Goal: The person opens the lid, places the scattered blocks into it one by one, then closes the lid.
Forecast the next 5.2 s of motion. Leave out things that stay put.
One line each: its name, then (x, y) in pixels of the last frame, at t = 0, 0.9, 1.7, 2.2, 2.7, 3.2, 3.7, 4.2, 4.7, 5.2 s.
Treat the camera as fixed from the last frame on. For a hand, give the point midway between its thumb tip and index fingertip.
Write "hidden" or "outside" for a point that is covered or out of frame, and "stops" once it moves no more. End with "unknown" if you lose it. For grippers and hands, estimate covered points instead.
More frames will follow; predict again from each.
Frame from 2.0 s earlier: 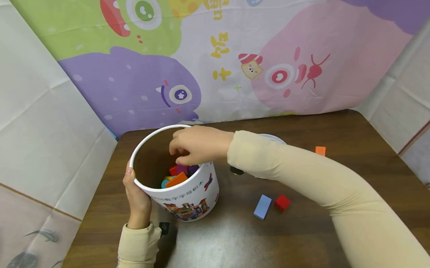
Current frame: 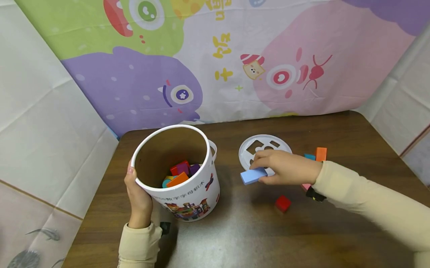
light blue rectangular block: (254, 175) (196, 135) (174, 165) hidden hidden hidden hidden hidden hidden hidden
red cube block: (283, 203) (283, 203) (283, 203) (283, 203) (283, 203) (283, 203) (282, 202) (282, 201) (280, 195) (251, 155)
right hand: (251, 175) (198, 137) (178, 163) (185, 168) (176, 164) (247, 169) (269, 198) (268, 200) (269, 192) (242, 155)

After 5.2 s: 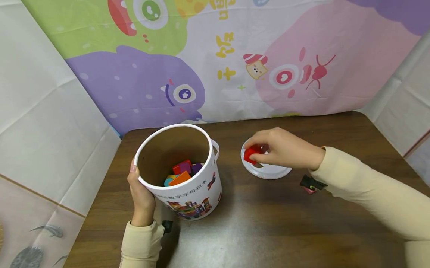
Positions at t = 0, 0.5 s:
red cube block: (253, 154) (198, 127)
right hand: (244, 154) (193, 129)

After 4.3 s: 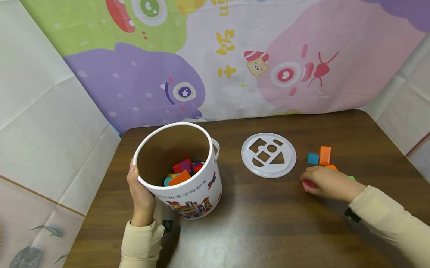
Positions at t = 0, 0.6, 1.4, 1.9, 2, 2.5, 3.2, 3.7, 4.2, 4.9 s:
pink block: (309, 184) (280, 154) (198, 143) (176, 157) (175, 160) hidden hidden hidden hidden hidden
natural wood cube block: (321, 174) (321, 174) (321, 174) (321, 174) (321, 174) (321, 174) (321, 174) (321, 174) (321, 173) (313, 166)
right hand: (297, 183) (270, 156) (192, 145) (173, 159) (173, 162) (181, 169) (191, 144) (291, 157) (312, 172) (302, 163)

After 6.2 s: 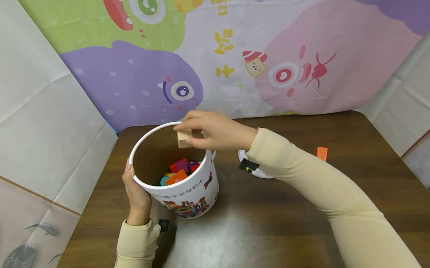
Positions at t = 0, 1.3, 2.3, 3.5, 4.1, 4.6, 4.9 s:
natural wood cube block: (185, 138) hidden (189, 171) stops
green rectangular block: (339, 185) (339, 185) hidden (338, 180) (295, 142) (231, 136) (193, 140)
right hand: (182, 136) (184, 164) (257, 154) (325, 177) (287, 146) (226, 138) (190, 142)

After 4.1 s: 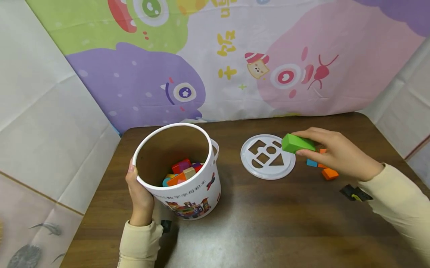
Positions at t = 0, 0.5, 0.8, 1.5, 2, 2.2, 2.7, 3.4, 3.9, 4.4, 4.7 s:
green rectangular block: (298, 144) (234, 137) (196, 141) (168, 161) (176, 172) stops
small orange block: (330, 173) (330, 173) (330, 173) (330, 173) (330, 173) (330, 173) (330, 173) (330, 173) (331, 173) (322, 160) (302, 145)
right hand: (289, 147) (229, 139) (192, 143) (168, 162) (178, 168) (178, 167) (195, 142) (306, 155) (319, 173) (309, 160) (292, 146)

